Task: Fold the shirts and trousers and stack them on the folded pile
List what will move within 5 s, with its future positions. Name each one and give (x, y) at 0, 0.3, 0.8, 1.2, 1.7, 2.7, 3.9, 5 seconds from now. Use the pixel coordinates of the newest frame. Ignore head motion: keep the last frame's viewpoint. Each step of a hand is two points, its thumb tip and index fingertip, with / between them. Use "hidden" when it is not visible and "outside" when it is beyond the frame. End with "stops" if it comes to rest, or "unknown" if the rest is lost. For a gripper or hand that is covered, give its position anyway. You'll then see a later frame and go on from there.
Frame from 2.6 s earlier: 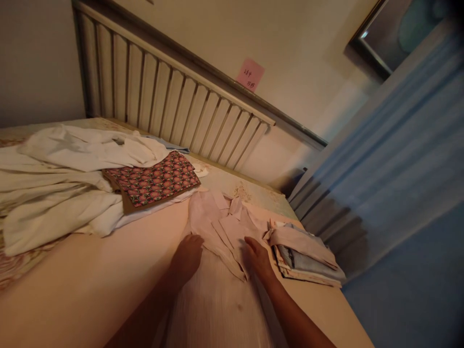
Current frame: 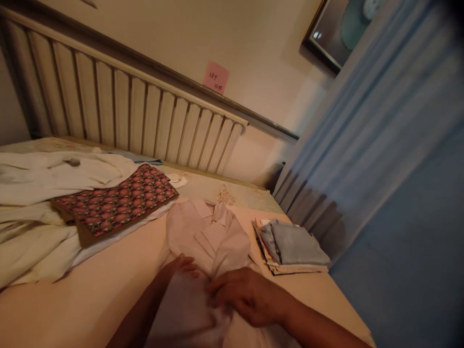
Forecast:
pale pink long-sleeved shirt: (212, 282) (216, 286) (216, 284) (217, 282) (216, 283) (216, 282) (222, 296) (231, 303)
left hand: (190, 258)/(194, 264) (198, 262)/(198, 267) (199, 268)/(198, 270) (200, 269)/(198, 271) (201, 269)/(198, 271) (201, 270)/(198, 271) outside outside
right hand: (233, 295)/(216, 307) (249, 255)/(244, 257) (246, 243)/(246, 245) (252, 240)/(249, 240) (247, 243)/(245, 239) (249, 242)/(247, 244) (302, 313)/(296, 304) (302, 315)/(296, 309)

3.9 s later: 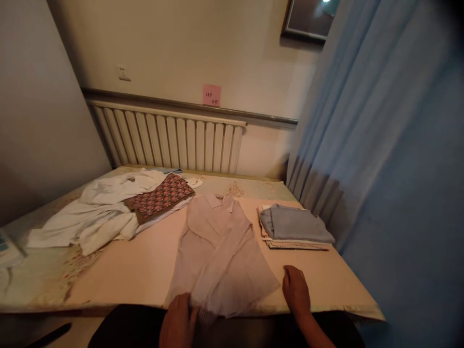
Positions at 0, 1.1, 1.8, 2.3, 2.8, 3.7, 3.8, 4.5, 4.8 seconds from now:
left hand: (192, 307)/(192, 299) (181, 291)/(188, 289) (185, 293)/(189, 296) (173, 279)/(174, 282) (177, 280)/(178, 283) (170, 275)/(171, 276) (169, 275)/(171, 274) (170, 273)/(171, 275) (172, 267)/(172, 274)

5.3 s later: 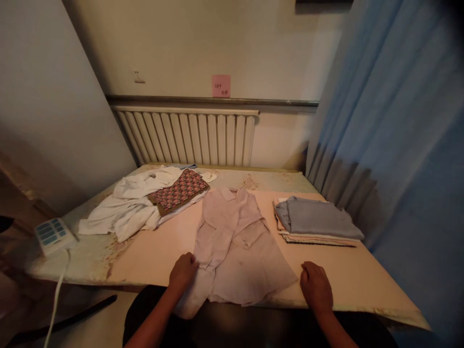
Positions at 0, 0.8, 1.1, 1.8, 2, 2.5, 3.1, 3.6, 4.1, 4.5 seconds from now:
left hand: (195, 263)/(194, 264) (188, 260)/(189, 263) (190, 257)/(190, 261) (197, 267)/(196, 269) (194, 267)/(197, 269) (183, 260)/(184, 264) (184, 258)/(185, 260) (199, 267)/(203, 266) (197, 279)/(202, 276) (213, 267)/(220, 263)

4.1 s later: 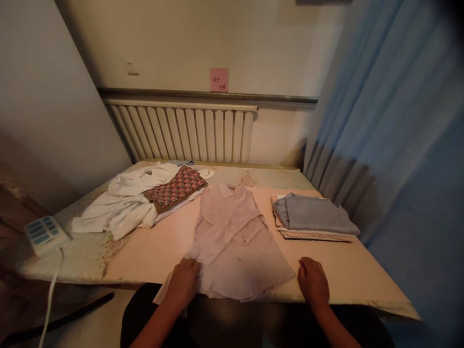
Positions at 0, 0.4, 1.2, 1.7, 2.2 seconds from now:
left hand: (195, 276)/(200, 273) (211, 265)/(218, 260) (230, 261)/(230, 247) stops
right hand: (303, 266)/(299, 262) (303, 266)/(299, 261) (303, 264)/(299, 260) (293, 260)/(290, 256) (295, 265)/(289, 257)

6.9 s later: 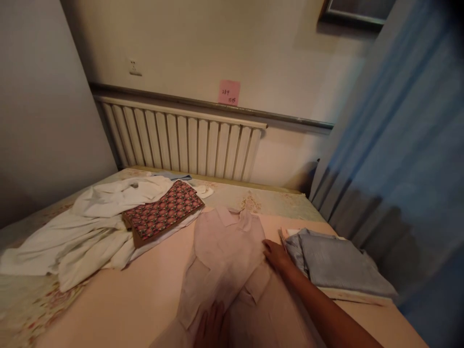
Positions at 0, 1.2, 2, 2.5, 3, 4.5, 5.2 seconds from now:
pale pink long-sleeved shirt: (231, 290) (238, 302) (240, 307) (239, 306) (239, 302) (234, 290) (234, 288)
left hand: (219, 335)/(229, 314) outside outside (190, 345)/(190, 327) (237, 245)/(236, 246) (227, 244)/(226, 246) (224, 244)/(223, 248)
right hand: (267, 250)/(263, 242) (319, 332)/(312, 324) (320, 332)/(314, 327) (320, 331)/(313, 327) (321, 330)/(313, 329) (318, 329)/(310, 326) (319, 330)/(310, 324)

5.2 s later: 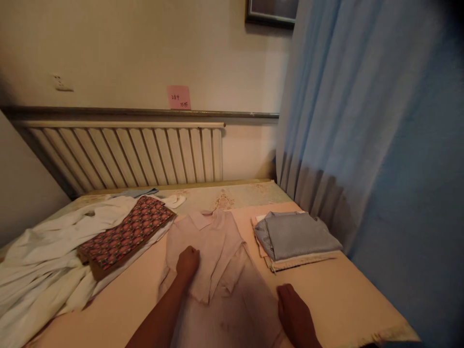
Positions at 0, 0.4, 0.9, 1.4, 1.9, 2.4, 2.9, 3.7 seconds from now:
pale pink long-sleeved shirt: (213, 289) (213, 291) (213, 293) (214, 296) (214, 296) (213, 298) stops
left hand: (196, 251)/(196, 255) (194, 255)/(192, 258) (213, 274)/(211, 260) (231, 294)/(232, 293) (228, 296)/(231, 294) (218, 312)/(221, 310) outside outside

